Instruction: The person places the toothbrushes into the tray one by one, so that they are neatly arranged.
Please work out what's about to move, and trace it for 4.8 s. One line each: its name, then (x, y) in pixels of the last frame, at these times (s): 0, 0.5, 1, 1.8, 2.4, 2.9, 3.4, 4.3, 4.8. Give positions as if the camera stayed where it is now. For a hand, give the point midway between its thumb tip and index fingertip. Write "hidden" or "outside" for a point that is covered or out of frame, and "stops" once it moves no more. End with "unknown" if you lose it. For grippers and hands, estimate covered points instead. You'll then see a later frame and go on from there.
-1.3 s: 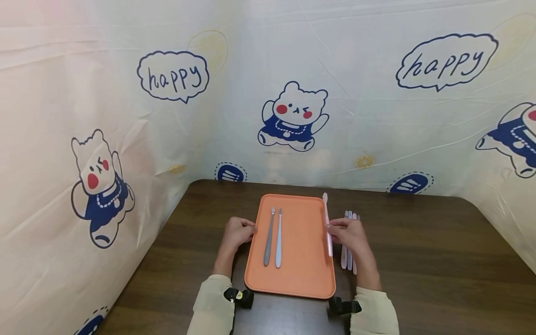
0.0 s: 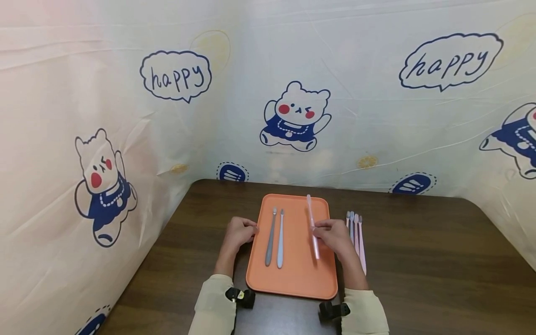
glossy pink toothbrush: (312, 228) (308, 230) (304, 232) (299, 233) (294, 236) (292, 238) stops
right hand: (306, 230) (301, 231) (297, 233) (291, 235) (286, 237) (284, 238) (280, 240) (283, 238) (292, 230)

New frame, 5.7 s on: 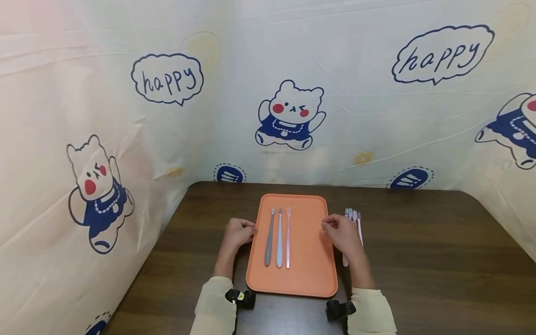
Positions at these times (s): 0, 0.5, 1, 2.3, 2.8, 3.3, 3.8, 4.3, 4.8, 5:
right hand: (315, 223) (336, 226) (351, 231) (356, 243) (355, 244) (354, 245) (356, 242) (357, 238) (354, 235) (352, 235)

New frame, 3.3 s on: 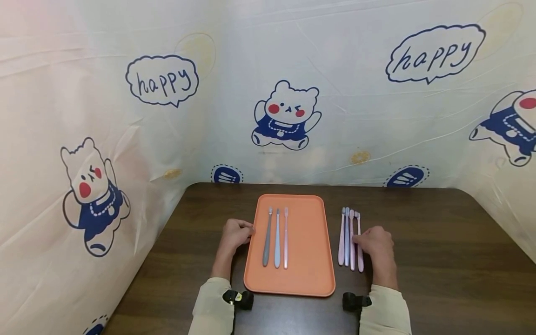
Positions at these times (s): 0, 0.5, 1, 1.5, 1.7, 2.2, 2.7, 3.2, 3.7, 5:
pale pink toothbrush with gray bristles: (359, 242) (362, 240) (360, 236) (356, 233) (355, 232) (347, 230) (339, 227) (334, 227) (328, 226) (317, 227)
right hand: (351, 244) (353, 241) (354, 236) (351, 234) (349, 234) (340, 229) (332, 227) (327, 227) (321, 226) (310, 227)

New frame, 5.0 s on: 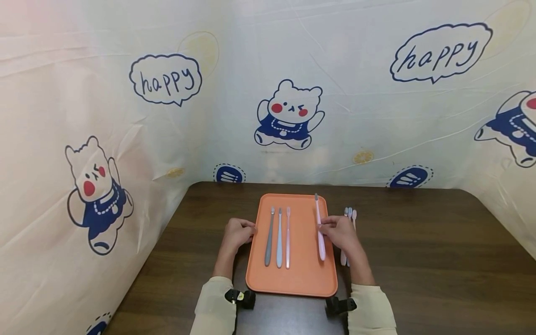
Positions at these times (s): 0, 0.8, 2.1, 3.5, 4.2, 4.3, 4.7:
pale pink toothbrush with gray bristles: (319, 227) (311, 230) (305, 232) (298, 237) stops
right hand: (312, 227) (304, 229) (297, 230) (289, 236) stops

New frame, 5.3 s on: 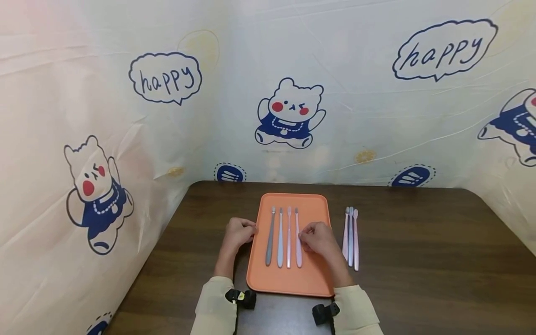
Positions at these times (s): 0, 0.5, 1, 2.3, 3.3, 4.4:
right hand: (293, 237) (299, 232) (309, 230) (326, 228) (348, 232) (351, 241)

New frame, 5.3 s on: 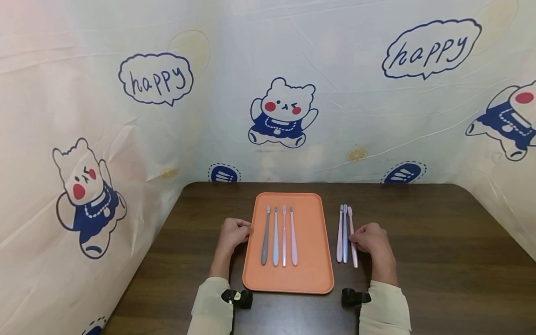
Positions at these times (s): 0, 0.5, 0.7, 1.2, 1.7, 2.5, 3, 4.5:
glossy pink toothbrush: (353, 237) (353, 238) (353, 238) (355, 237) (355, 234) (353, 228) (348, 226) (330, 227)
right hand: (346, 242) (345, 242) (345, 242) (347, 242) (348, 239) (346, 229) (342, 228) (323, 229)

